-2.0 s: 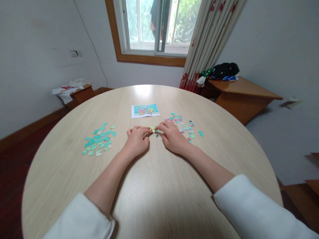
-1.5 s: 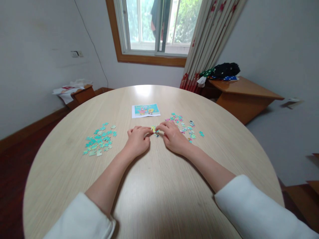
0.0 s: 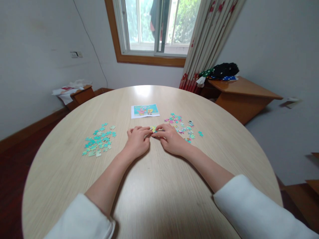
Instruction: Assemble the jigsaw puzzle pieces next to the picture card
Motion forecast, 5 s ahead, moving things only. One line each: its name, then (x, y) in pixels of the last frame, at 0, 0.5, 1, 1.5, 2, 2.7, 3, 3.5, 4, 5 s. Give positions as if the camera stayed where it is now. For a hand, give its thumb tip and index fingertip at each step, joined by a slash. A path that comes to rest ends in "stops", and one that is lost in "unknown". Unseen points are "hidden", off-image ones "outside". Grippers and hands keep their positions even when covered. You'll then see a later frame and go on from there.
left hand: (146, 138)/(154, 135) (145, 136)/(153, 132) (145, 135)/(154, 134) (144, 135)/(150, 135) (142, 133)/(146, 135) (143, 132)/(147, 132) stops
right hand: (159, 136)/(151, 137) (166, 128)/(158, 127) (173, 126)/(167, 127) (163, 132)/(163, 130) stops

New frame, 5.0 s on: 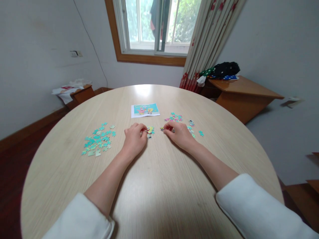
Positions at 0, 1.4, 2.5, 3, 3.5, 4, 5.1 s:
yellow multicolored puzzle piece: (162, 129) (154, 131) (154, 131) (154, 129) (152, 127) (150, 126) (149, 124)
left hand: (144, 131)/(147, 132) (154, 133)/(155, 129) (155, 132)/(155, 130) (154, 132)/(154, 130) (151, 131)/(151, 130) (150, 130)/(149, 129) (148, 128)/(149, 127)
right hand: (165, 130)/(164, 131) (155, 135)/(152, 128) (155, 133)/(153, 129) (158, 132)/(153, 127) (162, 129)/(158, 125) (186, 120)/(181, 116) (184, 121)/(179, 117)

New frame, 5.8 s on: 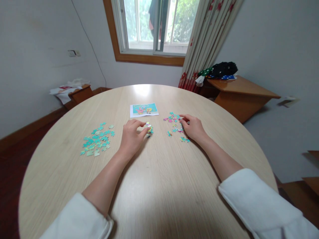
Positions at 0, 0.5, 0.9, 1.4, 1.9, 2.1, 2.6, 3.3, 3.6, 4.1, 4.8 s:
yellow multicolored puzzle piece: (148, 124) (148, 125) (148, 126) (148, 127) (149, 127) (149, 128) (150, 129) (154, 131) (154, 131) (160, 129) (160, 130)
left hand: (147, 127)/(146, 128) (148, 128)/(146, 128) (147, 128)/(147, 128) (148, 130)/(148, 130) (148, 130)/(148, 130) (148, 130)/(148, 130) (150, 132)/(149, 132) (154, 135)/(153, 134) (154, 133)/(153, 133) (143, 124)/(139, 133) (144, 124)/(141, 133)
right hand: (182, 121)/(177, 117) (183, 122)/(178, 116) (183, 122)/(178, 117) (183, 122)/(178, 117) (183, 122)/(177, 117) (183, 122)/(177, 117) (174, 123)/(169, 124) (157, 130)/(154, 132) (158, 130)/(155, 132) (159, 128)/(159, 129) (160, 129)/(158, 127)

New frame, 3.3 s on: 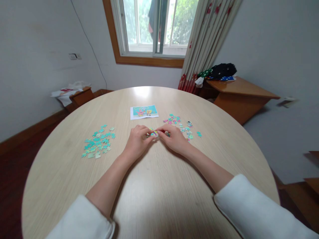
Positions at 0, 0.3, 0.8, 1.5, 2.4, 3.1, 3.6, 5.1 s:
yellow multicolored puzzle piece: (154, 133) (154, 133) (160, 131) (160, 132) (160, 132) (160, 132) (160, 132) (158, 132)
left hand: (154, 137)/(153, 136) (154, 135)/(153, 135) (143, 126)/(139, 135) (144, 127)/(141, 135) (143, 127)/(140, 135) (143, 127)/(140, 135) (143, 127)/(141, 135) (147, 131)/(148, 134)

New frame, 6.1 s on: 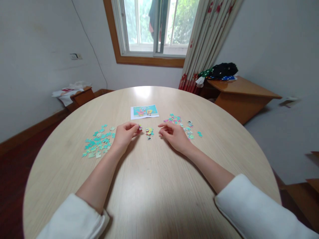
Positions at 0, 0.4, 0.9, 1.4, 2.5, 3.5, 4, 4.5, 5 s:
yellow multicolored puzzle piece: (140, 128) (139, 129) (139, 127) (138, 126) (153, 135) (168, 129) stops
left hand: (142, 124)/(139, 127) (138, 126)/(137, 127) (138, 128)/(138, 126) (140, 127)/(138, 126) (156, 135)/(154, 135) (147, 130)/(147, 130) stops
right hand: (160, 131)/(157, 128) (161, 131)/(157, 128) (161, 131)/(157, 128) (161, 132)/(157, 129) (155, 134)/(153, 137) (169, 128)/(167, 127) (169, 129)/(167, 129) (169, 129)/(168, 130) (191, 119)/(187, 119)

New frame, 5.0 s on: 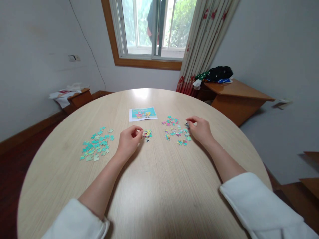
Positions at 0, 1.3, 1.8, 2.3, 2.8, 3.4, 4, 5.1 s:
right hand: (188, 121)/(185, 121) (177, 136)/(176, 134) (178, 136)/(178, 135) (178, 136)/(179, 134) (178, 135)/(180, 133) (177, 136)/(179, 134) (176, 136)/(180, 134) (175, 135)/(177, 137)

